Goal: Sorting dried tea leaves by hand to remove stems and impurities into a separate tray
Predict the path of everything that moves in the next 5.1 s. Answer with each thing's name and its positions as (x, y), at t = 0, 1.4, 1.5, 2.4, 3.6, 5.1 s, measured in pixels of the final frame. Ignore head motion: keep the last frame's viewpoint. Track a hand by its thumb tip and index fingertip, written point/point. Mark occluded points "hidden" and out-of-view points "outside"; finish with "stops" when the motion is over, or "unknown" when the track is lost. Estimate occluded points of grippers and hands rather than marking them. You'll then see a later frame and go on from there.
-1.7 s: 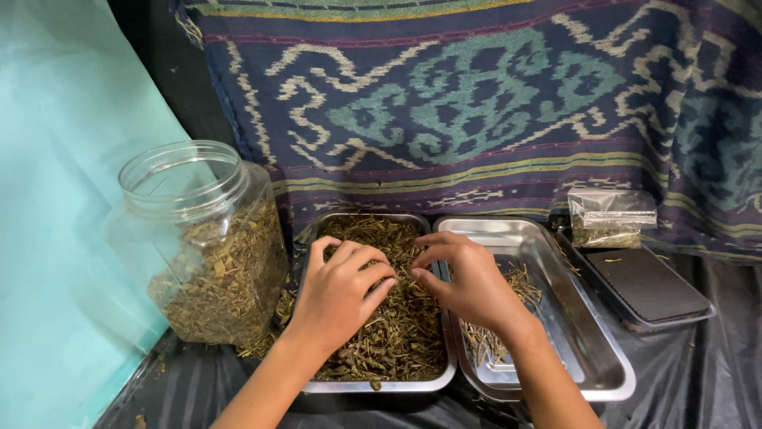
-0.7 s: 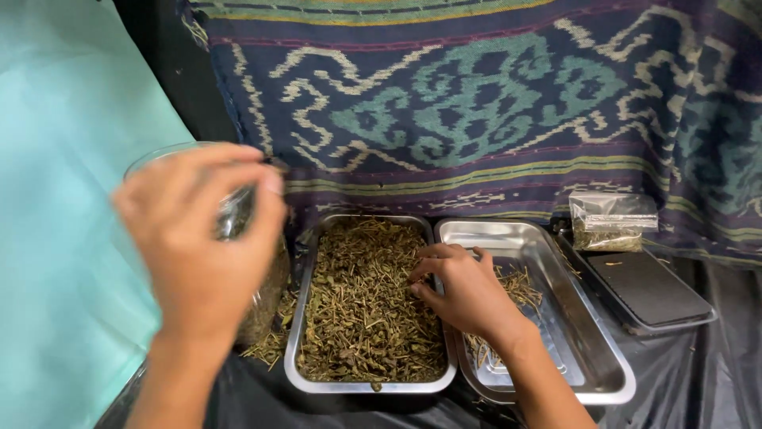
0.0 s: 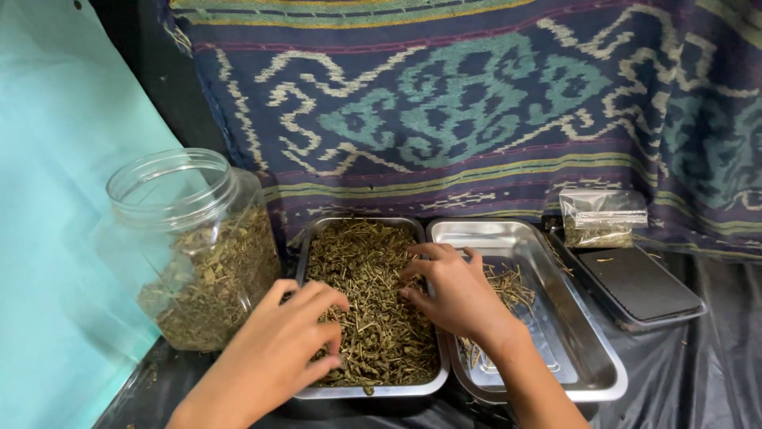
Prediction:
left hand: (338, 368)/(330, 358) (361, 276)/(356, 279) (361, 277)/(356, 279) (365, 279)/(363, 275) (375, 291)/(371, 287) (381, 297)/(383, 273)
right hand: (401, 294)/(402, 283) (397, 311)/(392, 295) (395, 311)/(392, 298) (390, 297)/(392, 293) (389, 291)/(388, 286) (395, 293)/(396, 290)

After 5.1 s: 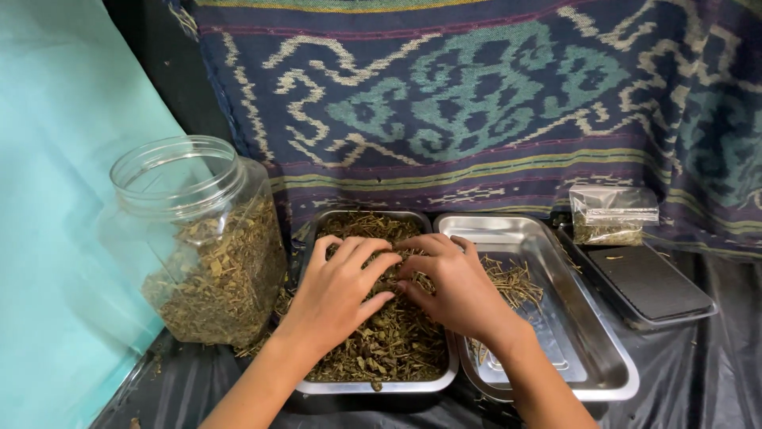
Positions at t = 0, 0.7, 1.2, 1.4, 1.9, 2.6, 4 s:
left hand: (389, 290)/(391, 266) (382, 277)/(376, 279) (386, 277)/(382, 278) (388, 284)/(386, 275) (375, 272)/(371, 275) (366, 268)/(364, 269) (377, 288)/(375, 281)
right hand: (403, 286)/(404, 283) (407, 287)/(404, 273) (403, 284)/(402, 279) (399, 284)/(400, 281) (410, 276)/(414, 277) (461, 266)/(460, 267) (408, 292)/(406, 289)

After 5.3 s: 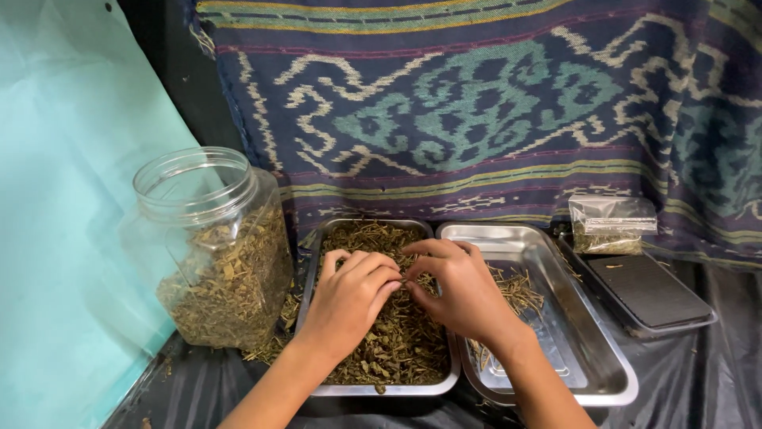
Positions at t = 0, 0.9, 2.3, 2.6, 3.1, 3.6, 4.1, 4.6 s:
dark dried tea leaf: (402, 280) (311, 169) hidden hidden hidden hidden hidden hidden
dark dried tea leaf: hidden hidden (374, 273) (346, 190) hidden hidden hidden hidden
left hand: (398, 287)/(398, 277) (302, 166)/(305, 169) (366, 292)/(366, 288) (345, 206)/(340, 210) (264, 155)/(264, 158) (405, 326)/(391, 272) (390, 336)/(378, 306) (399, 290)/(387, 276)
right hand: (411, 286)/(409, 281) (405, 282)/(406, 269) (408, 296)/(405, 286) (405, 297)/(402, 285) (404, 301)/(402, 285) (406, 306)/(411, 276) (408, 304)/(410, 278) (407, 293)/(403, 275)

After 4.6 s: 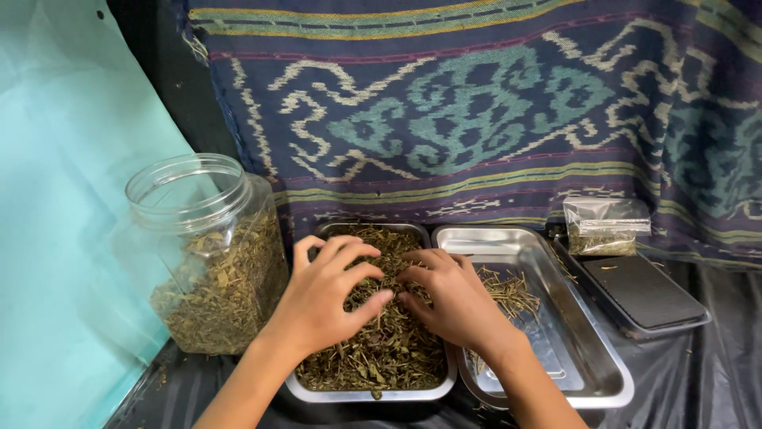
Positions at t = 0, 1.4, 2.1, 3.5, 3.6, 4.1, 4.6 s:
left hand: (392, 294)/(381, 280) (371, 287)/(368, 287) (385, 299)/(384, 291) (378, 314)/(375, 303) (378, 313)/(375, 306) (382, 300)/(382, 295) (368, 292)/(366, 295)
right hand: (401, 297)/(397, 279) (391, 312)/(381, 296) (399, 294)/(395, 291) (401, 301)/(399, 299) (401, 299)/(401, 296) (399, 305)/(395, 287) (447, 254)/(445, 255)

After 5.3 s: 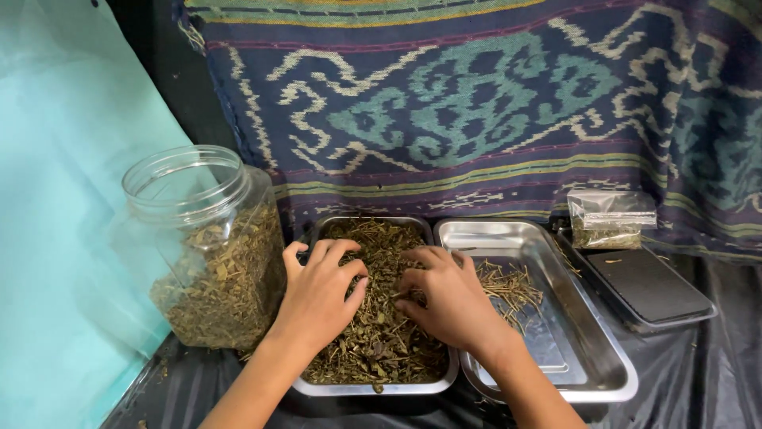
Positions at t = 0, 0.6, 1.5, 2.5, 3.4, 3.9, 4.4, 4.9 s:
left hand: (364, 280)/(363, 280) (360, 279)/(357, 283) (370, 287)/(368, 287) (384, 280)/(382, 284) (380, 303)/(376, 299) (376, 299)/(379, 297) (383, 312)/(380, 302) (381, 304)/(379, 298)
right hand: (398, 306)/(403, 293) (394, 290)/(398, 276) (403, 300)/(399, 287) (401, 275)/(396, 277) (407, 280)/(408, 274) (408, 282)/(407, 276) (407, 283)/(408, 278) (396, 335)/(402, 321)

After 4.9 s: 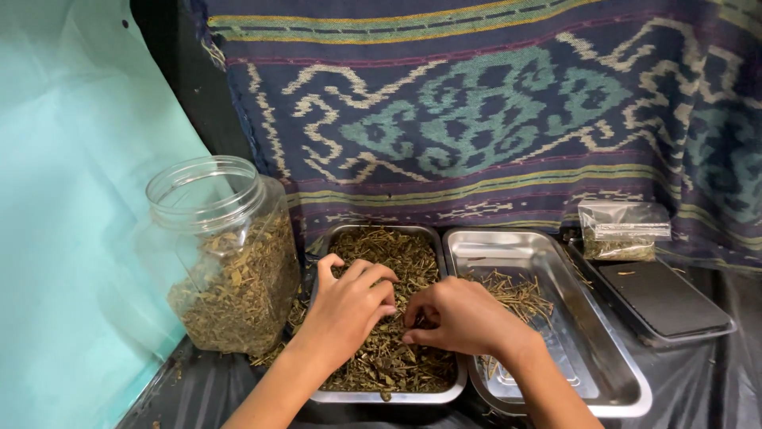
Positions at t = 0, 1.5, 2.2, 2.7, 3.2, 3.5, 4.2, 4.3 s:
olive dried tea leaf: hidden (395, 282) (233, 142) hidden hidden hidden hidden hidden
left hand: (390, 311)/(388, 305) (396, 292)/(396, 279) (220, 144)/(225, 145) (348, 211)/(347, 217) (359, 285)/(397, 265) (352, 282)/(382, 276) (386, 283)/(385, 286) (384, 282)/(384, 286)
right hand: (405, 343)/(411, 329) (395, 286)/(402, 284) (404, 286)/(416, 286) (408, 286)/(416, 286) (418, 288)/(418, 284) (416, 289)/(415, 286) (415, 284)/(415, 281) (416, 284)/(417, 278)

